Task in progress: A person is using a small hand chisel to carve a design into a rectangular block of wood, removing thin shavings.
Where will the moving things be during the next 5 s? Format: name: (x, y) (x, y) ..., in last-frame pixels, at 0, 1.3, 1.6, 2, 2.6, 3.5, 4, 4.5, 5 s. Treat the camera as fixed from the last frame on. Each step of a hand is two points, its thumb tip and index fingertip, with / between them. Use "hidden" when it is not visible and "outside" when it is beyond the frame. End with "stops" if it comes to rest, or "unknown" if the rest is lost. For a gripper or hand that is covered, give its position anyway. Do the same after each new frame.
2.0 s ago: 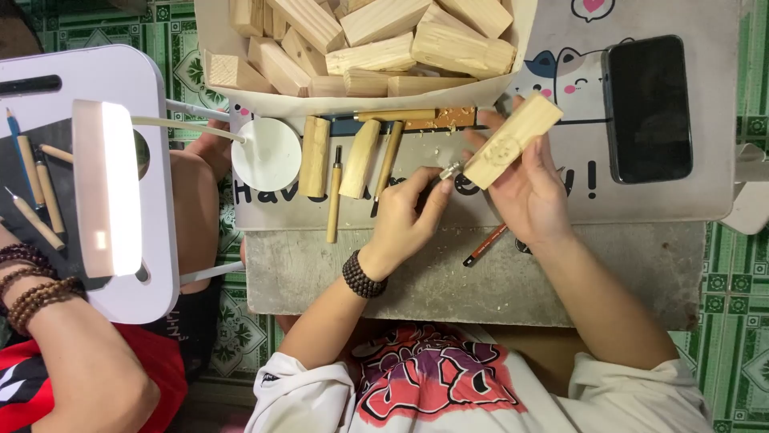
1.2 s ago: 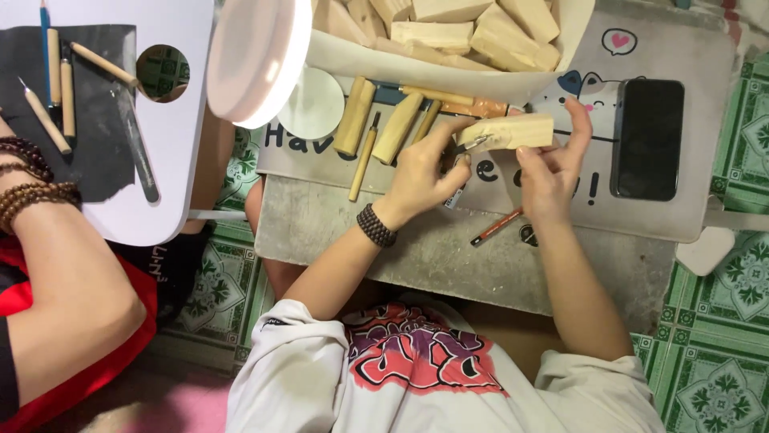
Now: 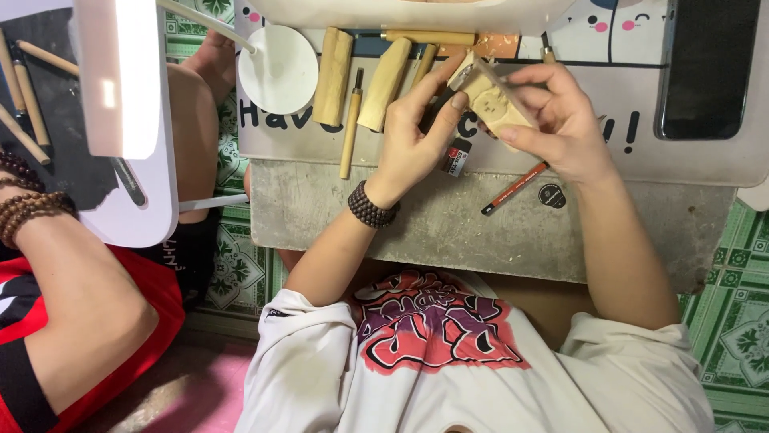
partly carved wooden block: (493, 101) (517, 88) (520, 89) (524, 87) (521, 87) (517, 91) stops
black-handled metal carving knife: (440, 101) (484, 119) (487, 123) (490, 123) (488, 121) (486, 115) stops
left hand: (459, 99)/(462, 56) (485, 126)/(482, 120) (489, 131)/(487, 127) (489, 129)/(485, 123) (483, 123)/(470, 133) (476, 119)/(475, 127) (481, 125)/(475, 127) (475, 125)/(484, 114) (462, 127)/(473, 122)
right hand: (499, 132)/(509, 84) (520, 120)/(516, 62) (498, 136)/(511, 70) (498, 121)/(513, 77) (498, 114)/(507, 92) (498, 107)/(504, 91) (493, 122)/(504, 89) (493, 114)/(508, 72) (492, 108)/(502, 88)

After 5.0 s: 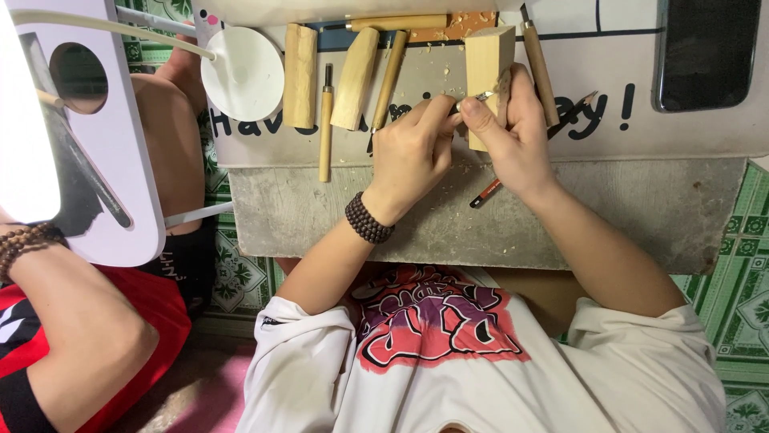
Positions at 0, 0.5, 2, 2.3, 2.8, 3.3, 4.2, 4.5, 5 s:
partly carved wooden block: (489, 81) (486, 84) (499, 90) (493, 90) (491, 94) (492, 95) (488, 97) stops
left hand: (439, 120)/(449, 114) (443, 112)/(449, 112) (459, 116)/(460, 116) (458, 116)/(456, 109) (456, 120)/(457, 114) (461, 117)/(458, 123) (453, 113)/(456, 110) (447, 115)/(447, 118) (447, 117)/(451, 114)
right hand: (465, 99)/(476, 75) (465, 97)/(477, 88) (477, 89)/(485, 71) (462, 96)/(469, 69) (467, 103)/(469, 89) (470, 95)/(477, 84) (464, 100)/(471, 89) (460, 111)/(466, 91) (461, 111)/(459, 86)

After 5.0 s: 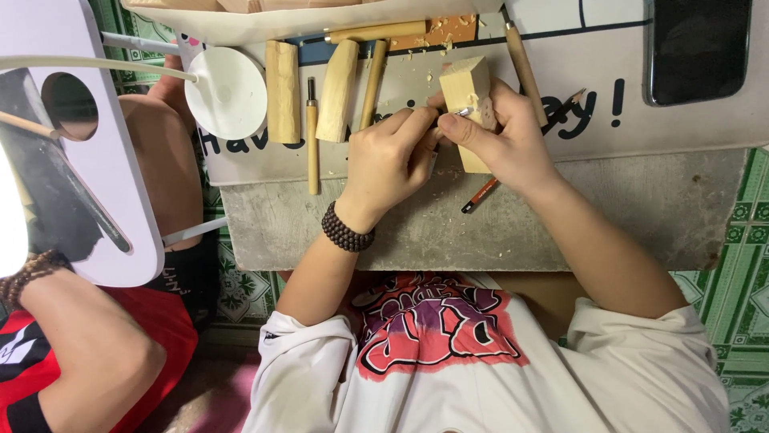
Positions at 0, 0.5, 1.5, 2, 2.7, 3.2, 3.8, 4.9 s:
right hand: (442, 120)/(440, 94) (440, 117)/(445, 85) (447, 100)/(461, 90) (439, 124)/(450, 83) (444, 114)/(473, 47) (442, 120)/(464, 59) (448, 131)/(448, 80) (446, 113)/(457, 82)

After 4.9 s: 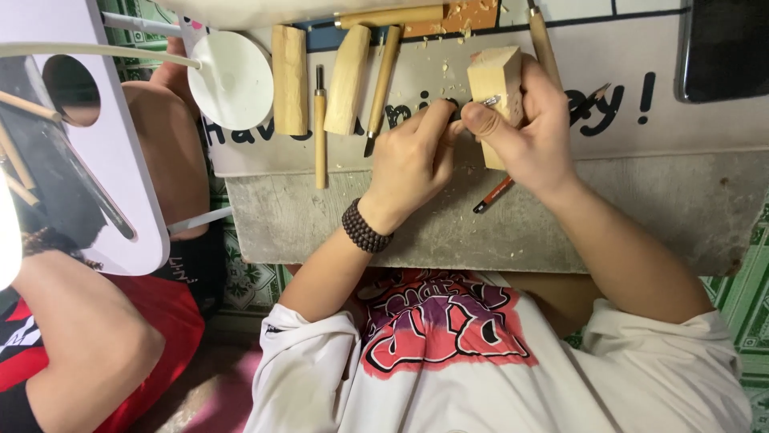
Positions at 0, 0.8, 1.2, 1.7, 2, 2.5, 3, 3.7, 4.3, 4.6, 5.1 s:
partly carved wooden block: (496, 101) (496, 100) (499, 100) (496, 99) (492, 104) (496, 103) (504, 100) (500, 104) (517, 103) (498, 107) (495, 102)
left hand: (449, 123)/(446, 127) (450, 125)/(462, 106) (463, 134)/(450, 141) (455, 127)/(456, 122) (442, 126)/(434, 133) (454, 130)/(443, 133) (465, 124)/(465, 128) (450, 130)/(442, 134) (448, 137)/(438, 141) (455, 135)/(457, 127) (459, 131)/(449, 132)
right hand: (465, 108)/(478, 74) (472, 109)/(472, 60) (471, 122)/(480, 44) (471, 108)/(484, 42) (468, 119)/(462, 72) (471, 111)/(469, 59) (480, 101)/(509, 25) (464, 124)/(469, 72) (486, 148)/(476, 82) (470, 152)/(462, 72) (467, 142)/(464, 62)

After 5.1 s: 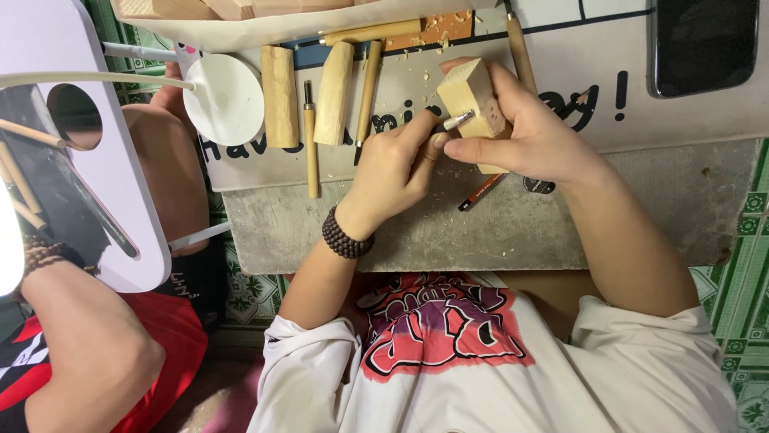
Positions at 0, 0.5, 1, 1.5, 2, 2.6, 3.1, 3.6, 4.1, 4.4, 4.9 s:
partly carved wooden block: (473, 108) (478, 106) (482, 108) (493, 99) (475, 108) (474, 108) (467, 108) (470, 112) (476, 105) (480, 93) (487, 92)
black-handled metal carving knife: (442, 126) (442, 125) (448, 126) (435, 134) (443, 130) (440, 123) (435, 115) (437, 116) (432, 114) (440, 120) (444, 123)
left hand: (441, 137)/(432, 139) (441, 132)/(441, 138) (438, 138)/(439, 143) (431, 143)/(422, 146) (435, 141)/(440, 138) (431, 136)/(437, 143) (430, 126)/(436, 132) (441, 128)/(445, 126) (434, 128)/(441, 115) (440, 133)/(443, 118) (443, 136)/(447, 123)
right hand: (449, 147)/(442, 72) (448, 113)/(460, 65) (451, 125)/(455, 82) (459, 148)/(463, 84) (445, 144)/(440, 82) (439, 122)/(450, 83) (439, 115)/(467, 131) (444, 122)/(445, 86) (452, 125)/(465, 68) (450, 117)/(468, 52) (455, 123)/(479, 56)

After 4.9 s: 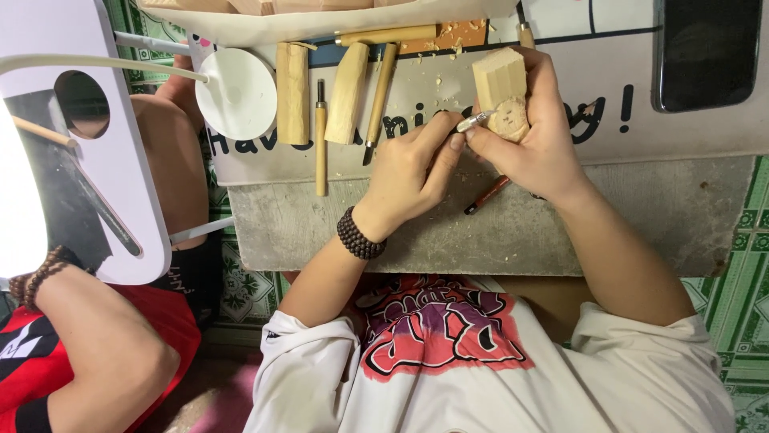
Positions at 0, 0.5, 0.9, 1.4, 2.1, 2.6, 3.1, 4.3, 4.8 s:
partly carved wooden block: (502, 99) (500, 101) (501, 99) (497, 105) (500, 128) (499, 121) (496, 123) (475, 118) (493, 124)
black-handled metal carving knife: (458, 127) (456, 126) (455, 129) (453, 125) (459, 134) (454, 128) (448, 128) (422, 119) (407, 125)
left hand: (457, 140)/(461, 128) (454, 140)/(447, 148) (455, 143)/(444, 156) (454, 138)/(450, 148) (465, 136)/(462, 145) (460, 137)/(454, 151) (452, 136)/(445, 154) (448, 117)/(445, 123) (421, 122)/(412, 86)
right hand: (468, 127)/(496, 64) (462, 120)/(486, 54) (459, 125)/(489, 45) (461, 119)/(486, 61) (470, 129)/(489, 81) (462, 131)/(488, 76) (459, 125)/(486, 79) (453, 144)/(468, 75) (465, 133)/(486, 62)

